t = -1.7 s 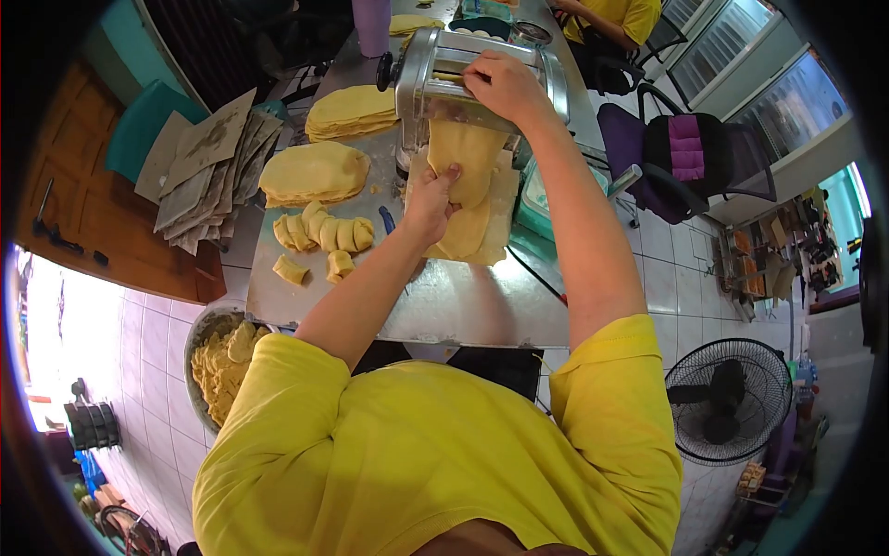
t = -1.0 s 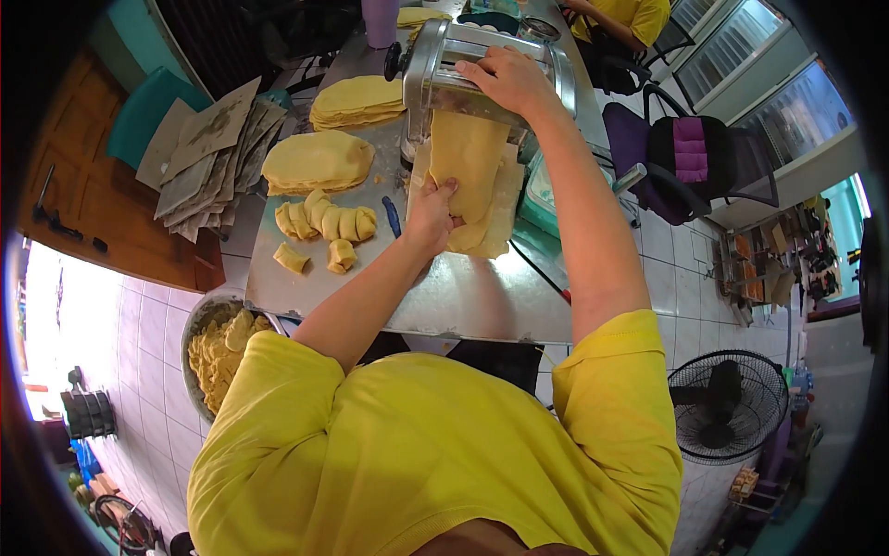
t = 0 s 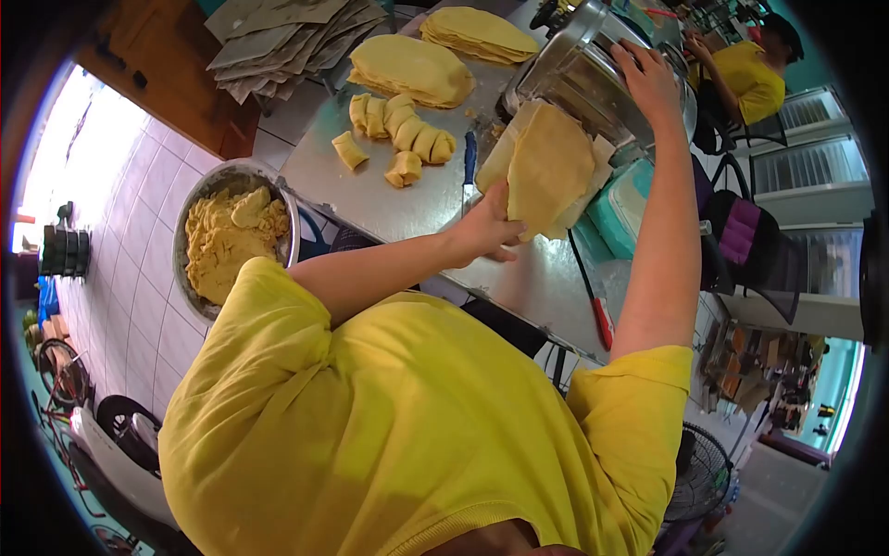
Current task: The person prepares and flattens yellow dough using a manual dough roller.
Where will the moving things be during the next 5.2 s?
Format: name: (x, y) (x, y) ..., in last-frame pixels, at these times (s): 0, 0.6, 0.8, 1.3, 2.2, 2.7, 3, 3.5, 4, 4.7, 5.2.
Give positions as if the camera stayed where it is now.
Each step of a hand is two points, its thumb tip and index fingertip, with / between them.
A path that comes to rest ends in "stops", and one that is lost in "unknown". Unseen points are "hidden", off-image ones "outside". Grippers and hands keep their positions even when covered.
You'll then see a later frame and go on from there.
yellow dough piece: (350, 150) (358, 156) (350, 144) (654, 46) (643, 72) (641, 72) (641, 71) (638, 73) (628, 68) (613, 60) (613, 61)
left hand: (523, 223)/(516, 193) (357, 155)/(345, 139) (354, 143)/(350, 122) (653, 61)/(650, 30) (623, 73)/(642, 56) (622, 70)/(641, 57) (625, 70)/(641, 56) (621, 72)/(634, 66) (626, 75)/(641, 61) (584, 122)/(585, 102) (588, 102)/(586, 89)
right hand: (616, 51)/(621, 39) (614, 52)/(625, 43) (615, 52)/(626, 44) (676, 51)/(654, 45) (644, 84)/(645, 74) (645, 81)/(644, 67) (643, 79)/(643, 65) (640, 79)/(639, 67) (633, 74)/(634, 68) (625, 67)/(625, 69) (619, 63)/(621, 66)

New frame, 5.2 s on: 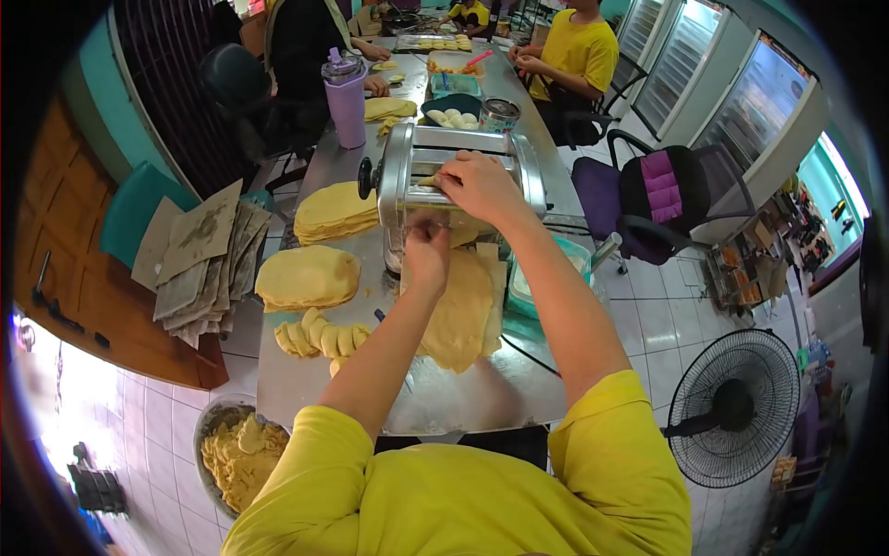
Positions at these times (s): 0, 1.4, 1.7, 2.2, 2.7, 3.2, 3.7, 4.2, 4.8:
yellow dough piece: (435, 183) (447, 267) (445, 270) (444, 280) (455, 296) (459, 306) (462, 324) (462, 349) (451, 343)
left hand: (445, 225)/(437, 214) (443, 276)/(448, 260) (444, 284)/(450, 268) (442, 304)/(443, 286) (451, 350)/(453, 317) (448, 361)/(452, 346) (453, 382)/(461, 371) (460, 404)/(462, 397) (448, 317)/(444, 318)
right hand: (440, 180)/(446, 179) (453, 152)/(456, 154) (441, 158)/(451, 144) (442, 159)/(450, 148) (440, 157)/(448, 148) (445, 154)/(453, 146) (449, 156)/(457, 154) stops

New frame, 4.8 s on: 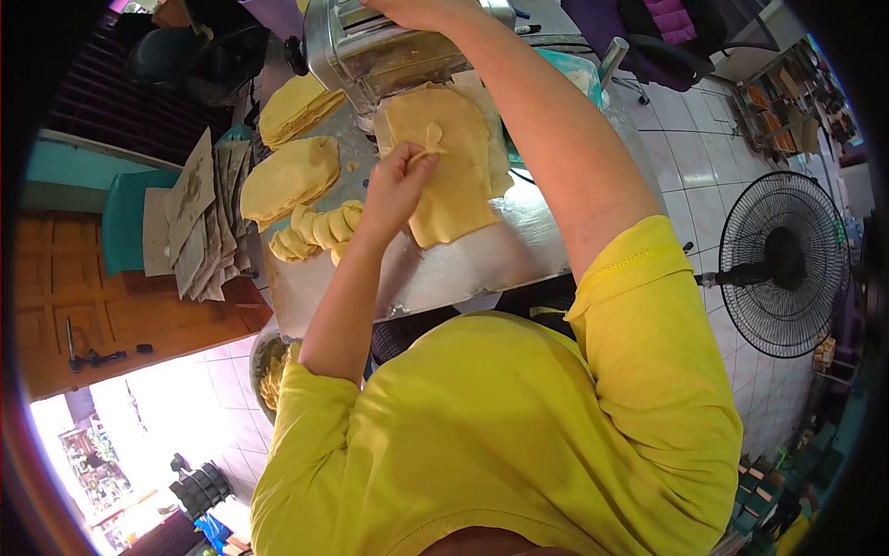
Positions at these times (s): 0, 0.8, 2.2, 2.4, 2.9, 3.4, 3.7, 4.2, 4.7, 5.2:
yellow dough piece: (447, 192) (444, 179) outside outside outside outside outside outside outside (414, 73)
left hand: (434, 163)/(432, 166) (439, 235)/(432, 217) outside outside outside outside outside outside outside (429, 83)/(404, 74)
right hand: outside outside outside outside outside outside outside outside (379, 5)/outside (369, 20)/(382, 8)

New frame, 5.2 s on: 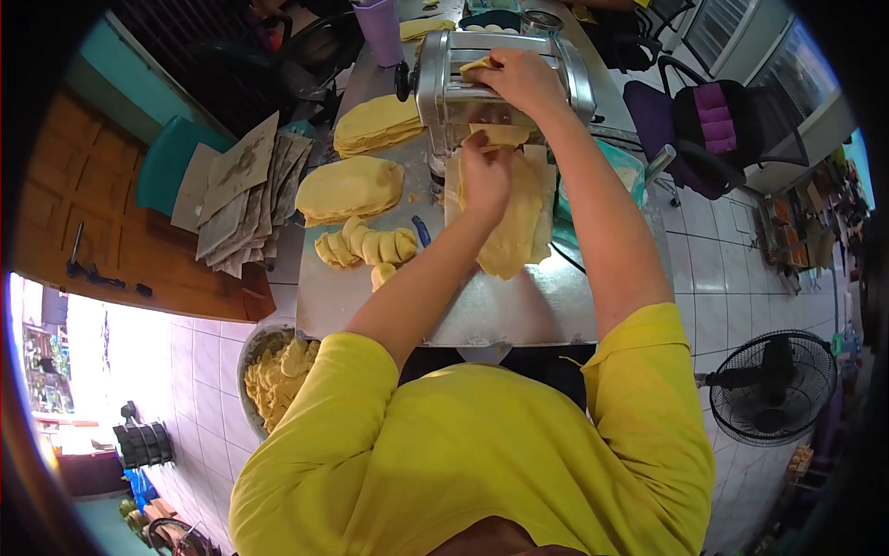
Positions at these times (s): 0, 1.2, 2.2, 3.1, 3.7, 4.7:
yellow dough piece: (497, 135) (499, 146) (500, 181) (492, 212) stops
left hand: (508, 147)/(488, 132) (502, 159)/(496, 154) (498, 195)/(489, 177) (433, 77)/(358, 5) unknown
right hand: (477, 75)/(488, 68) (477, 76)/(488, 74) (464, 68)/(481, 45) stops

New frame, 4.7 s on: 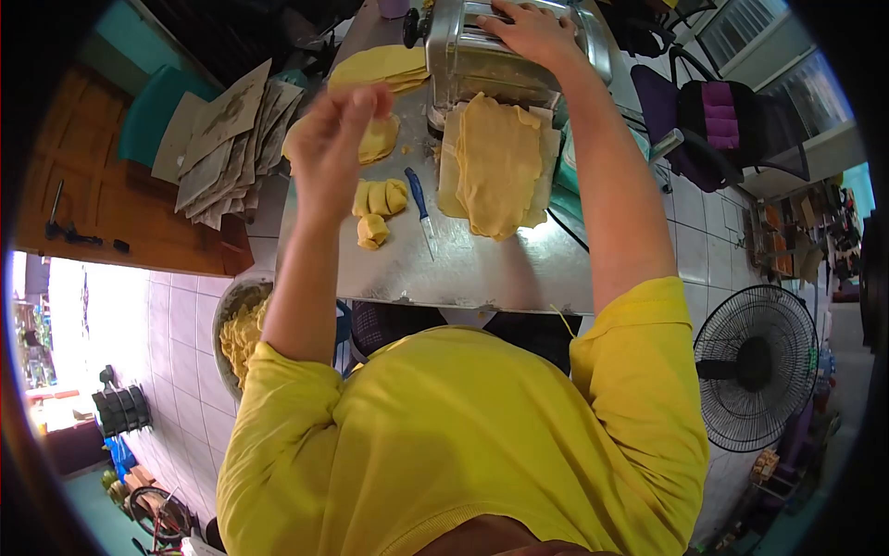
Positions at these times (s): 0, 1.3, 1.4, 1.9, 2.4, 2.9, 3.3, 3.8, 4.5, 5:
yellow dough piece: (372, 231) (386, 197) (398, 186) (435, 160) (468, 123) (491, 86) (527, 17) (518, 23) (522, 26) (515, 26)
left hand: (362, 103)/(375, 96) (373, 200)/(387, 188) (384, 189)/(401, 175) (438, 169)/(444, 161) (478, 126)/(460, 104) (482, 87)/(476, 77) (509, 22)/(516, 7) (510, 32)/(525, 17) (505, 27)/(510, 18) (508, 31)/(514, 17)
right hand: (486, 17)/(503, 3) (472, 63)/(479, 29) (434, 141)/(434, 97) (442, 172)/(451, 161) (480, 137)/(478, 103) (514, 102)/(508, 82) (543, 27)/(533, 11) (536, 37)/(529, 29) (527, 33)/(526, 26) (526, 36)/(523, 27)

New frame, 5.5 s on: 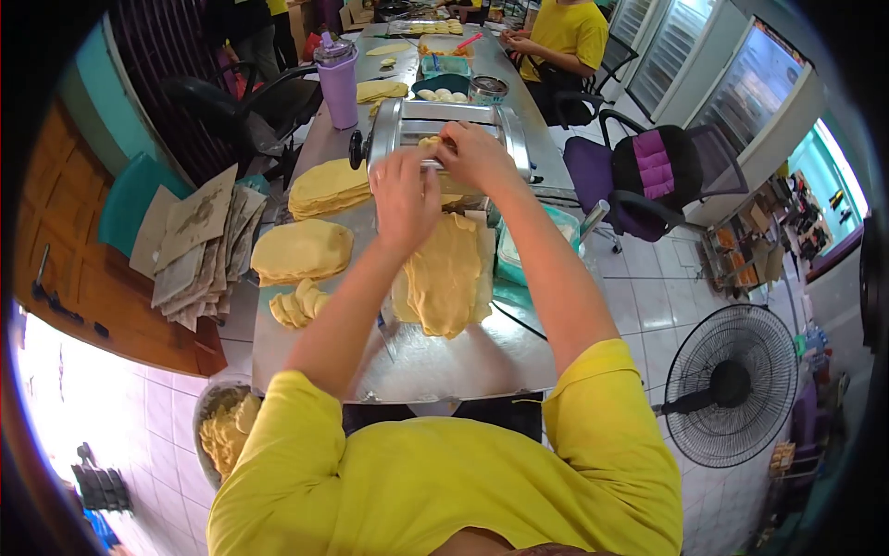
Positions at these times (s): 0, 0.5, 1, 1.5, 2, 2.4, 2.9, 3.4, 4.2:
yellow dough piece: (429, 145) (428, 146) (446, 207) (443, 218) (443, 226) (443, 231) (437, 236) (442, 259) (437, 269)
left hand: (435, 177)/(436, 157) (438, 192)/(418, 189) (440, 197)/(426, 190) (440, 224)/(437, 213) (442, 249)/(432, 223) (441, 260)/(428, 232) (437, 271)/(423, 244) (442, 303)/(427, 276) (319, 307)/(306, 293)
right hand: (442, 147)/(447, 140) (435, 142)/(447, 144) (434, 130)/(450, 144) (430, 133)/(444, 142) (426, 135)/(441, 136) (417, 137)/(433, 116) stops

